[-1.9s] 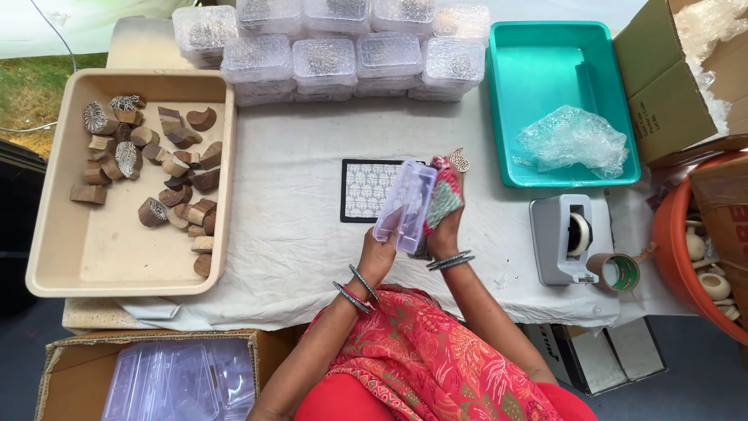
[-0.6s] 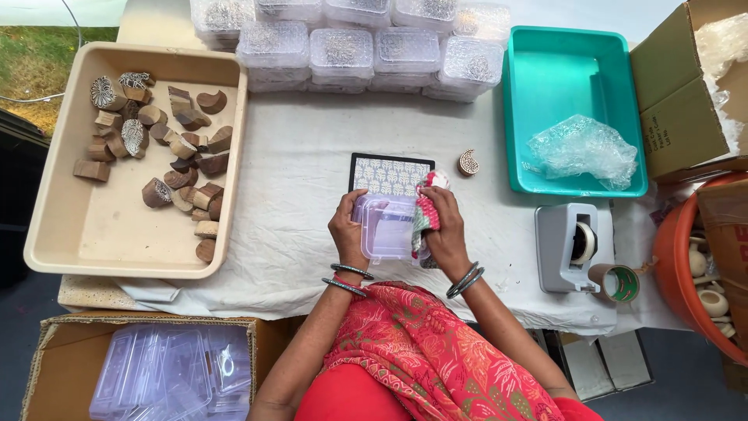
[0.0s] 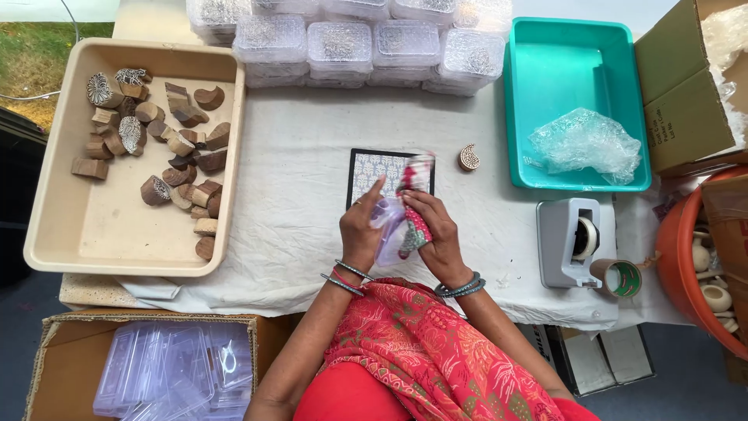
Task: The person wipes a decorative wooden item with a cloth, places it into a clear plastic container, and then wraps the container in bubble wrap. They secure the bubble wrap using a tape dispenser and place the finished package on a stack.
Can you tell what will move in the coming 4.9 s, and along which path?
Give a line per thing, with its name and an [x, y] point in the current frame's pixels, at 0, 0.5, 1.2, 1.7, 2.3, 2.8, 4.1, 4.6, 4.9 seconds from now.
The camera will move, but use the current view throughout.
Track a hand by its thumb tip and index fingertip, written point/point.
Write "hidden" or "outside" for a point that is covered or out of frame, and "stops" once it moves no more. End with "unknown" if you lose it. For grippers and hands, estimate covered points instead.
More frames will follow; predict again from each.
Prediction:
clear lavender plastic container: [389, 228] [390, 231] [380, 195] [378, 181] [383, 173] [379, 188] [393, 175] stops
red, white and green patterned cloth: [415, 205] [438, 227] [445, 213] [388, 229] [393, 221] [498, 224] stops
carved paisley wooden block: [469, 158] [469, 158] [469, 158] [469, 158] [469, 158] [469, 158] [469, 157] [391, 177] [388, 179]
left hand: [395, 213]/[378, 174] [367, 207]/[358, 177] [358, 189]/[368, 178] [366, 187]/[378, 172] [376, 178]/[380, 168] [359, 163]/[374, 172] [376, 224]/[379, 192] stops
right hand: [411, 221]/[409, 194] [425, 214]/[416, 201] [452, 204]/[454, 188] [395, 244]/[380, 215] [398, 243]/[389, 217] [454, 221]/[454, 198] [459, 168]/[477, 147] [389, 189]/[396, 169] [392, 185]/[402, 167]

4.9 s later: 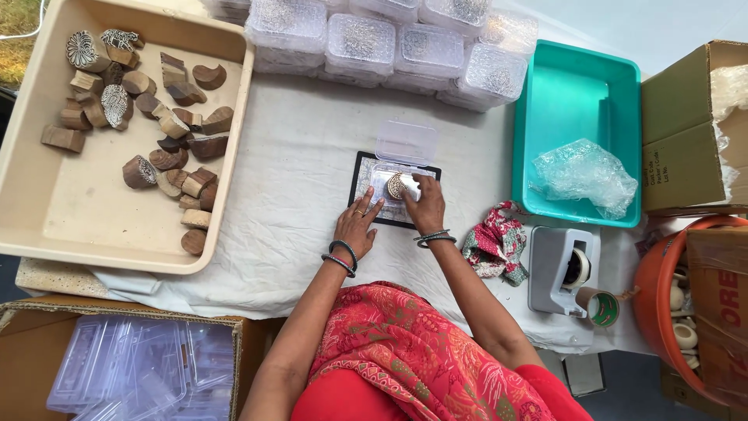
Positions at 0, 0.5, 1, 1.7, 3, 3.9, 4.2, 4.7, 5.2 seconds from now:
clear lavender plastic container: [399, 179] [401, 177] [399, 184] [397, 183] [416, 182] stops
large bubble wrap sheet: [583, 177] [583, 177] [583, 177] [583, 177] [583, 177] [558, 192] [546, 174] [497, 205] [451, 177]
left hand: [373, 231]/[383, 198] [372, 230]/[384, 198] [370, 202]/[361, 177] [378, 205]/[379, 183] [382, 221]/[377, 189] [456, 204]/[451, 205] [456, 214]/[444, 212] [484, 191]/[453, 182] [387, 152]/[389, 148]
right hand: [400, 192]/[412, 175] [424, 145]/[441, 119] [414, 214]/[416, 201] [406, 214]/[417, 169] [432, 210]/[446, 176] [463, 242]/[480, 221] [520, 211]/[575, 185] [511, 250]/[522, 224] [556, 252]/[558, 230]

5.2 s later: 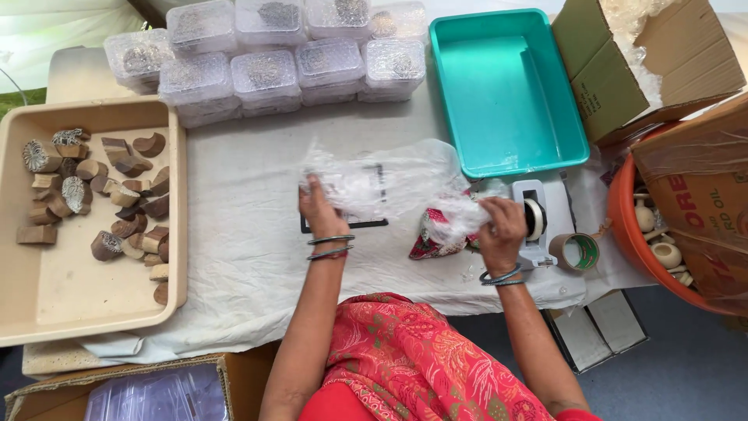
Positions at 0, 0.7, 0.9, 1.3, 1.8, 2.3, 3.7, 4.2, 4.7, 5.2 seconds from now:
large bubble wrap sheet: [380, 181] [339, 230] [346, 232] [343, 222] [383, 214] [351, 206] [375, 204] [351, 207] [332, 215] [344, 205]
small crumpled bubble wrap piece: [462, 214] [511, 123] stops
left hand: [307, 176]/[312, 172] [273, 216]/[291, 208] [298, 220]/[310, 213] [253, 232]/[259, 228] [314, 236]/[317, 237] [306, 229]/[309, 221] [354, 265]/[318, 215] [384, 252]/[359, 209] [286, 225]/[300, 217] [265, 207]/[272, 209]
right hand: [494, 223]/[485, 200] [444, 165]/[450, 153] [370, 196]/[367, 188] [410, 182]/[413, 185] [461, 168]/[460, 171] [423, 199]/[409, 192] [436, 193]/[436, 190] [391, 215]/[386, 217] [383, 206]/[402, 161] [411, 125]/[416, 133]

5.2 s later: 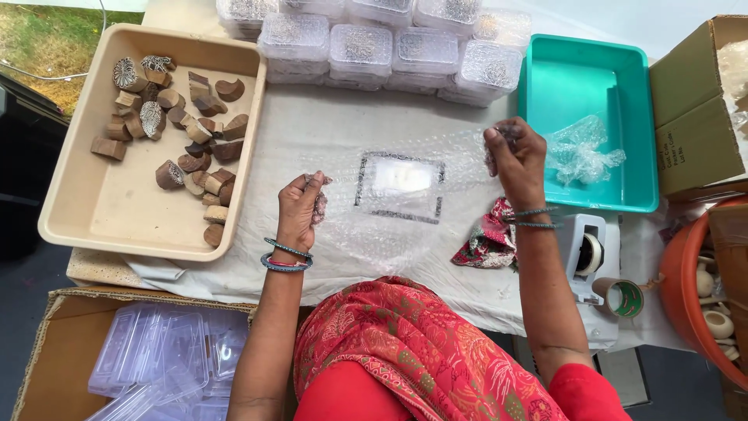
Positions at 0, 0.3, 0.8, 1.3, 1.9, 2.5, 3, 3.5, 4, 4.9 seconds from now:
large bubble wrap sheet: [397, 193] [418, 174] [394, 161] [393, 178] [396, 198] [398, 194] [402, 190] [399, 188] stops
left hand: [322, 176]/[326, 180] [354, 189]/[353, 173] [333, 180]/[333, 174] [347, 185]/[327, 180] [342, 207]/[336, 188] [335, 202]/[327, 184] [366, 218]/[327, 205] [334, 233]/[332, 233] [306, 227]/[295, 223] [288, 230]/[283, 236]
right hand: [491, 130]/[493, 138] [492, 115]/[492, 121] [445, 170]/[471, 147] [448, 213]/[462, 203] [453, 250]/[460, 241] [396, 194]/[405, 167] stops

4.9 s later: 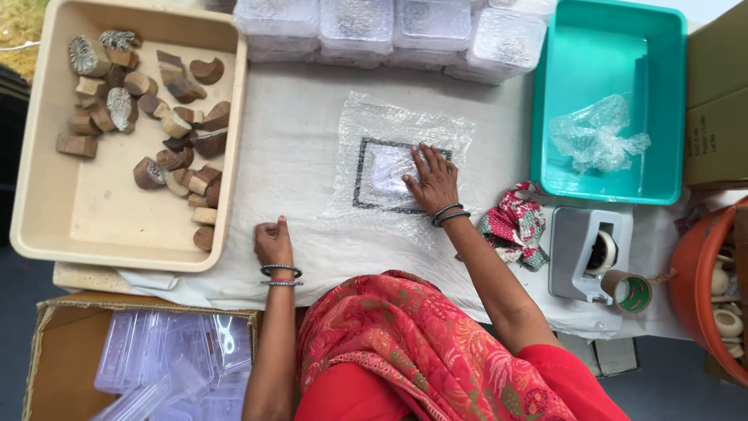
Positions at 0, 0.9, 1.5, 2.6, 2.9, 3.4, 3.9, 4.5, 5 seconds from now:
large bubble wrap sheet: [400, 167] [410, 158] [412, 181] [417, 172] [412, 173] [404, 169] [408, 172] [405, 184] [407, 198]
left hand: [283, 216]/[278, 222] [390, 192]/[391, 132] [374, 151]/[373, 150] [335, 207]/[318, 192] [366, 179]/[342, 159] [333, 117]/[335, 124] [373, 146]/[368, 140] [361, 179]/[371, 171] [350, 218]/[349, 210]
right hand: [403, 175]/[413, 146] [426, 199]/[431, 148] [450, 170]/[444, 167] [489, 211]/[492, 211] [432, 191]/[431, 174] [411, 194]/[389, 173] [406, 201]/[391, 169] [433, 136]/[410, 123] [459, 212]/[455, 205]

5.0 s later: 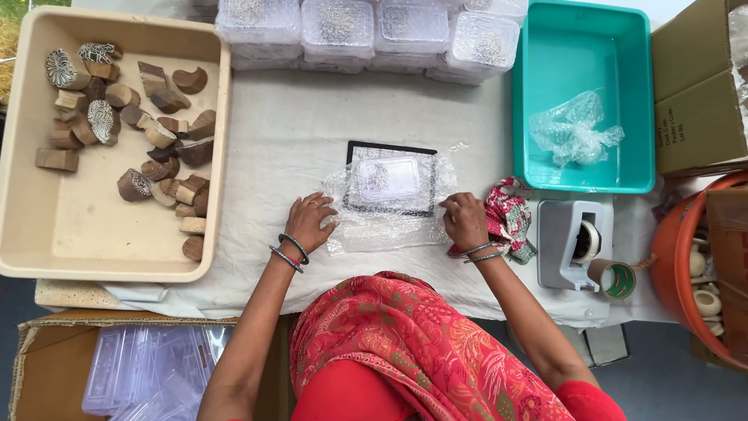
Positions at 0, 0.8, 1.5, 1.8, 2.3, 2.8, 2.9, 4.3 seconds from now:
left hand: [335, 222]/[334, 214] [375, 215]/[376, 174] [368, 183]/[367, 174] [377, 203]/[376, 171] [352, 181]/[360, 177] [352, 206]/[358, 202] [352, 206]/[358, 203] [352, 222]/[353, 191]
right hand: [443, 213]/[439, 206] [409, 206]/[414, 168] [428, 175]/[428, 169] [429, 178]/[425, 165] [434, 179]/[430, 167] [443, 200]/[437, 195] [441, 201]/[436, 194] [376, 185]/[404, 155]

